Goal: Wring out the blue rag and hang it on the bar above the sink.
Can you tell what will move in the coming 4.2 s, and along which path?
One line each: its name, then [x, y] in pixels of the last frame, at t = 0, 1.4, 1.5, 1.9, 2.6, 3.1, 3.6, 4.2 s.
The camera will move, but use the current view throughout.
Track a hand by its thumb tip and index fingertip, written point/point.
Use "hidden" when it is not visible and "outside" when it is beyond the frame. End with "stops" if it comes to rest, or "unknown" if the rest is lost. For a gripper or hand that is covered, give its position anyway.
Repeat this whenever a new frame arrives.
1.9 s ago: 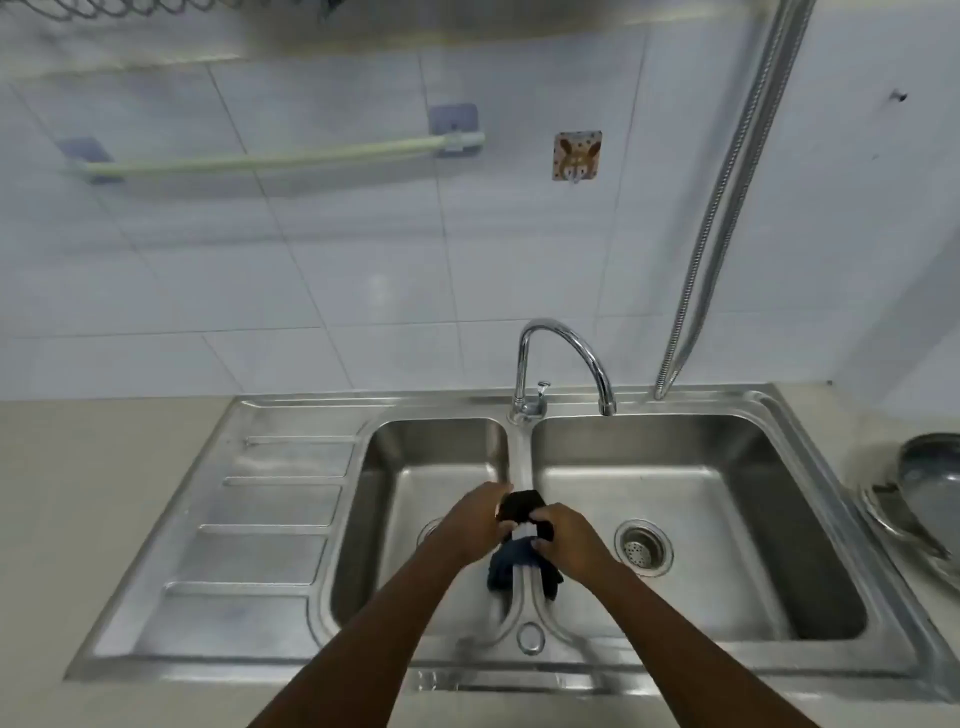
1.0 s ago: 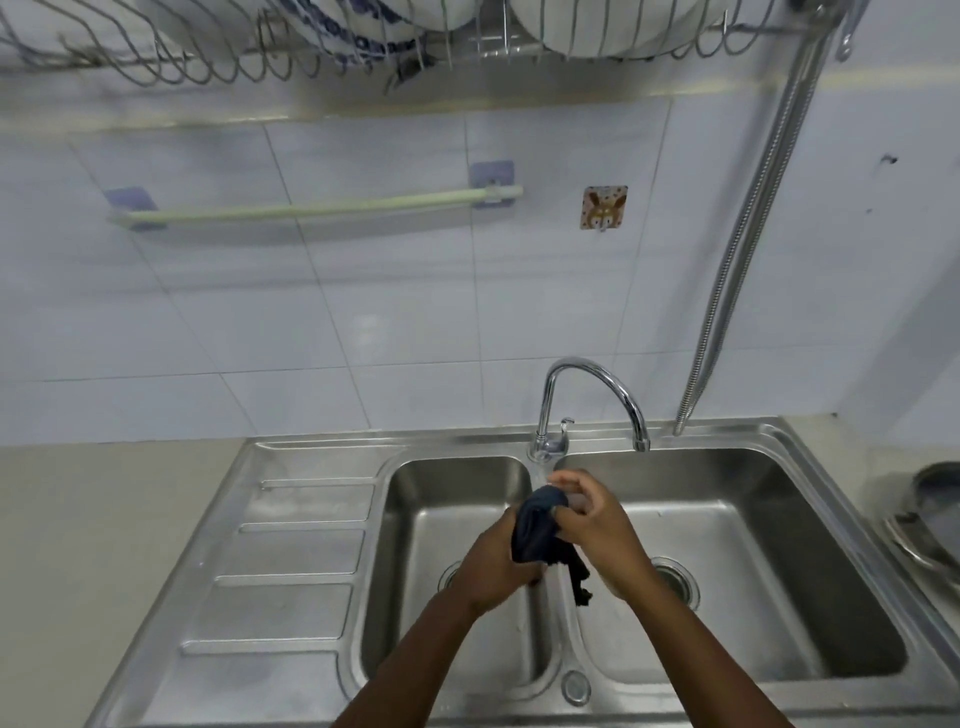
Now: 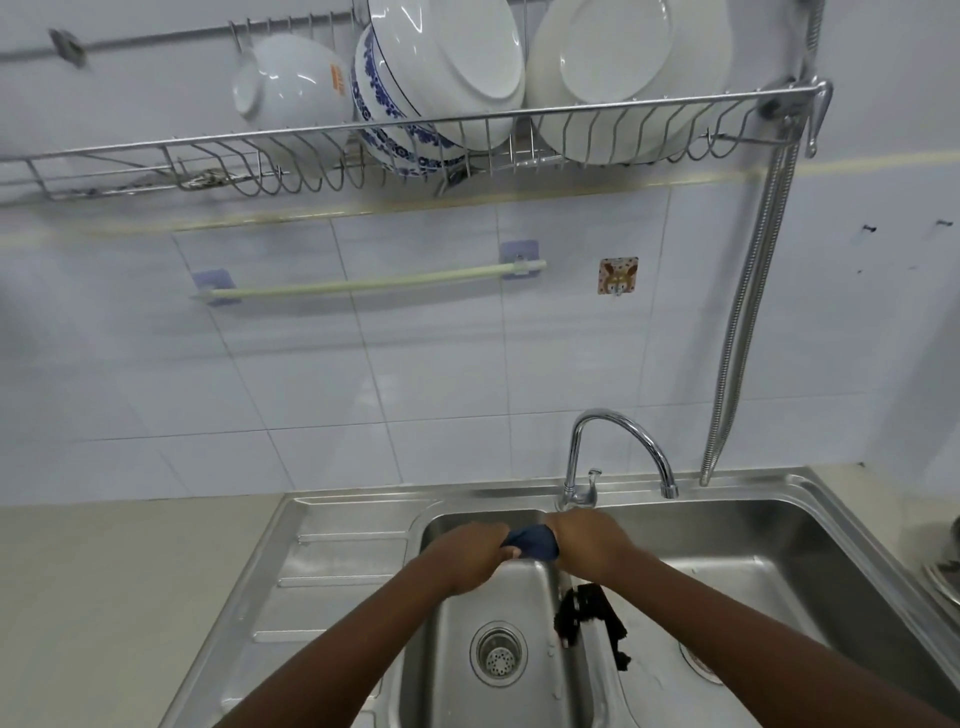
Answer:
blue rag: [531, 542] [515, 500] [517, 500] [498, 494] [515, 498] [502, 508] [531, 521] [545, 555]
left hand: [512, 550]/[500, 548] [479, 505]/[480, 501] [485, 503]/[482, 498] [500, 504]/[500, 522] [469, 512]/[483, 497] [502, 512]/[496, 501] [500, 524]/[511, 500] [491, 485]/[501, 496]
right hand: [545, 552]/[551, 534] [524, 511]/[542, 520] [522, 511]/[539, 517] [544, 493]/[525, 486] [523, 515]/[540, 523] [504, 508]/[515, 542] [551, 480]/[543, 492] [554, 514]/[558, 511]

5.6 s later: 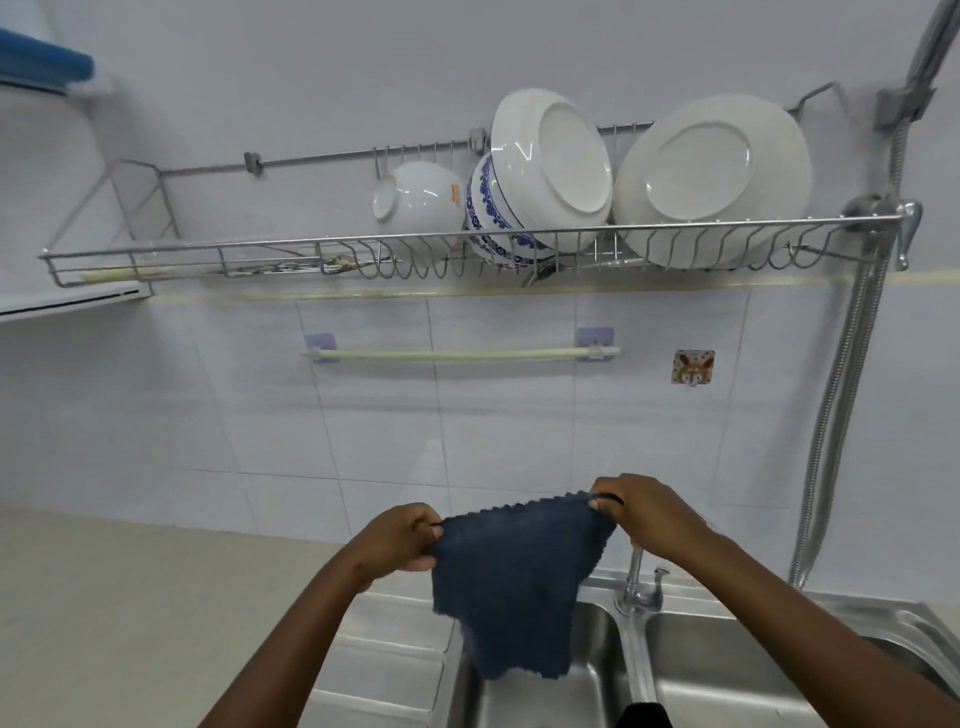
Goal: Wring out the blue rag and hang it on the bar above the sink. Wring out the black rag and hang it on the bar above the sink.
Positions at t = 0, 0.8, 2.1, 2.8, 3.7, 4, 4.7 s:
blue rag: [516, 579] [447, 367] [419, 390] [398, 387] stops
left hand: [437, 555]/[437, 546] [369, 325]/[380, 318] [359, 344]/[358, 357] [314, 364]/[335, 344] [337, 375]/[337, 347] [411, 380]/[405, 359] [614, 582]/[610, 553]
right hand: [593, 499]/[595, 516] [508, 318]/[499, 309] [474, 352]/[472, 355] [452, 349]/[454, 356] [453, 359]/[451, 347] [477, 383]/[474, 362] [639, 596]/[632, 552]

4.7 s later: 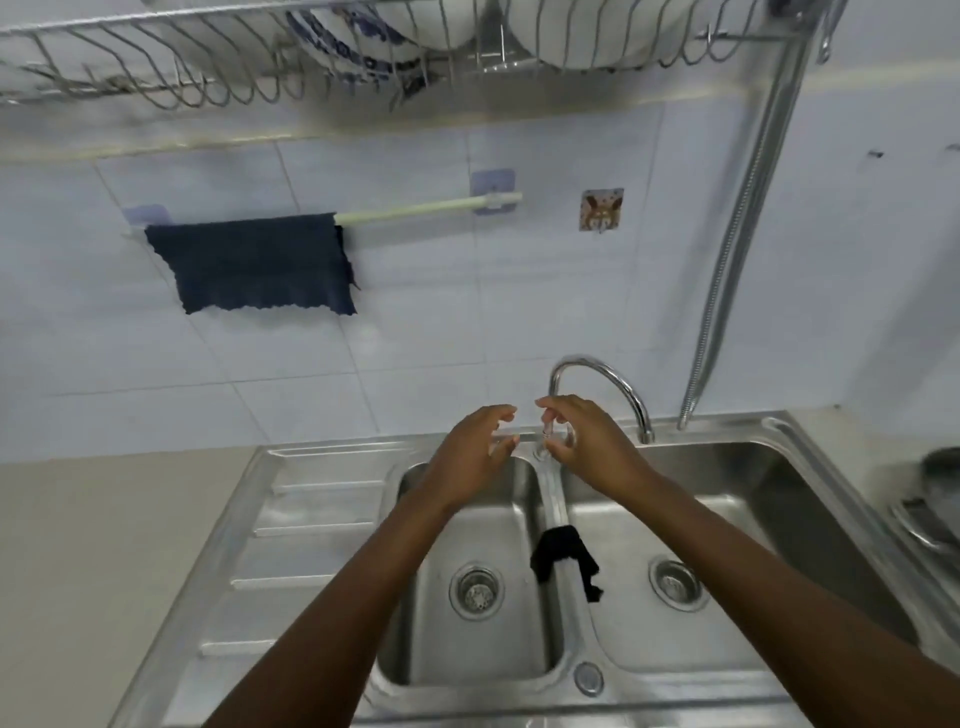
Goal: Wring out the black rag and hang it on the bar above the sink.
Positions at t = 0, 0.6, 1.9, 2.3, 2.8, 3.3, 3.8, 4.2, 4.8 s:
black rag: [562, 548] [568, 540] [556, 497] [538, 490] [519, 478] [501, 470] [507, 464] [503, 466] [494, 456]
left hand: [517, 436]/[513, 410] [543, 549]/[541, 524] [538, 513]/[550, 516] [536, 511]/[531, 513] [489, 482]/[490, 481] [501, 466]/[487, 489] [482, 468]/[483, 463] [472, 471]/[476, 463] [479, 462]/[471, 466]
right hand: [542, 444]/[535, 405] [586, 543]/[583, 538] [594, 488]/[561, 465] [578, 492]/[555, 474] [528, 491]/[545, 487] [533, 462]/[510, 451] [508, 471]/[529, 470] [511, 481]/[525, 488] [504, 467]/[516, 458]

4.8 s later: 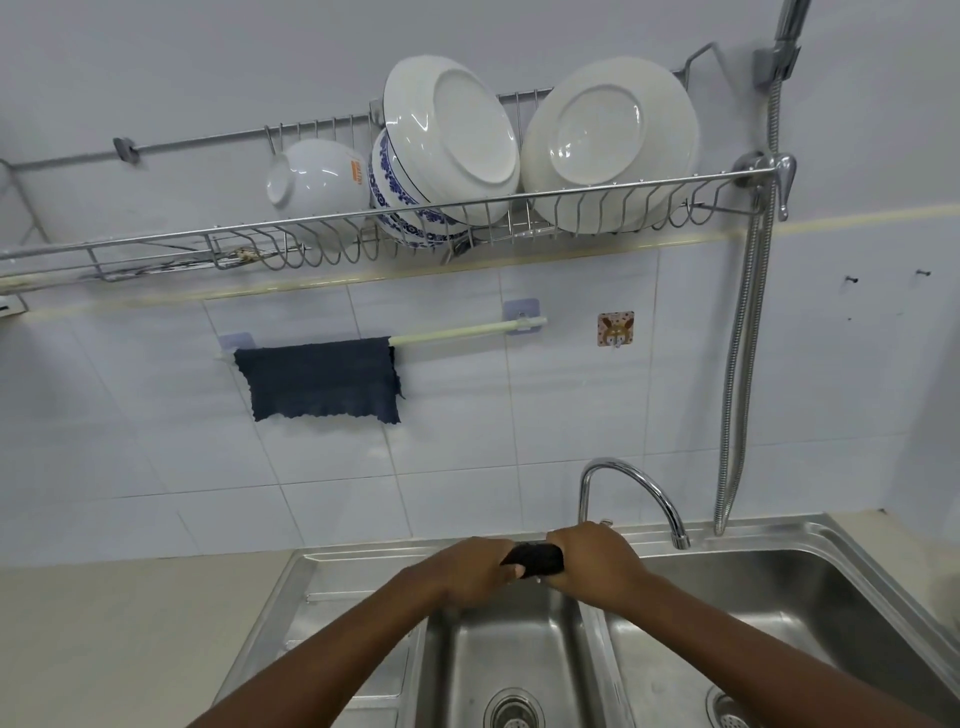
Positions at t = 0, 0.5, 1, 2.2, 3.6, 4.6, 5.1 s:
black rag: [535, 560] [531, 548] [524, 551] [564, 579] [492, 592] [459, 492] [429, 343]
left hand: [521, 567]/[512, 571] [490, 557]/[499, 548] [494, 560]/[501, 550] [531, 544]/[539, 538] [427, 549]/[431, 552] [352, 454]/[347, 448] [344, 299]/[344, 294]
right hand: [544, 573]/[555, 563] [529, 574]/[543, 579] [510, 579]/[534, 586] [550, 477]/[556, 494] [559, 517]/[563, 515] [549, 413]/[548, 421] [501, 278]/[498, 275]

